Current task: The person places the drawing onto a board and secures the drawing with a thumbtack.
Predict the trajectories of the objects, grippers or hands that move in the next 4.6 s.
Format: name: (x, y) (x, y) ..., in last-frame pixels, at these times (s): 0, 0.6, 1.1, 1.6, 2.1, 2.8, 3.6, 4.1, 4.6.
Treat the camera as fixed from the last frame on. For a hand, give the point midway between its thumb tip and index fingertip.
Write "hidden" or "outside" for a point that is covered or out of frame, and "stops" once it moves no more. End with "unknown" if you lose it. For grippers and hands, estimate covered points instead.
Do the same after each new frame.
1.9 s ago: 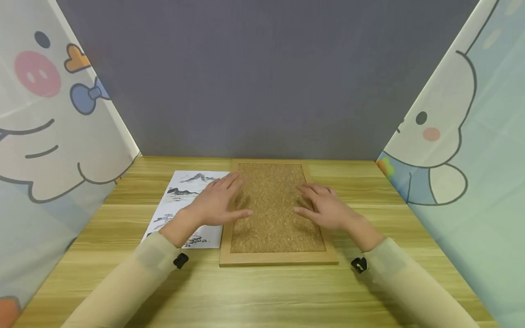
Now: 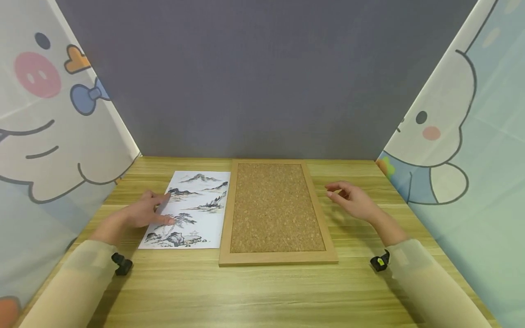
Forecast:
ink landscape drawing on white paper: (190, 207) (189, 207) (186, 203) (181, 178) (188, 170) (217, 178) (232, 194) (231, 195) (236, 194)
left hand: (165, 210) (166, 212) (160, 205) (152, 184) (158, 176) (192, 181) (213, 199) (210, 206) (214, 207)
right hand: (330, 193) (332, 192) (336, 190) (343, 185) (313, 179) (296, 183) (294, 188) stops

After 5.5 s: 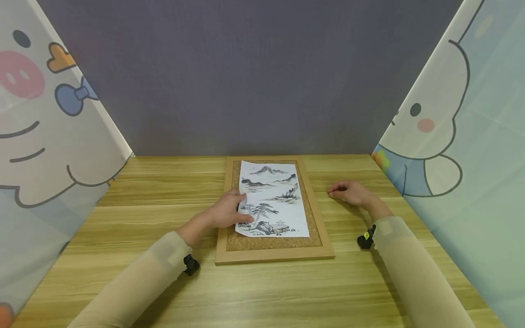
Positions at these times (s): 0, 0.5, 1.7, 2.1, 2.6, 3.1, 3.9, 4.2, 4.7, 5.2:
small black thumbtack: (329, 193) (330, 193) (306, 179) (291, 171) (276, 163) (269, 161) (264, 162) stops
right hand: (332, 195) (331, 195) (310, 181) (294, 173) (281, 165) (274, 161) (267, 166) stops

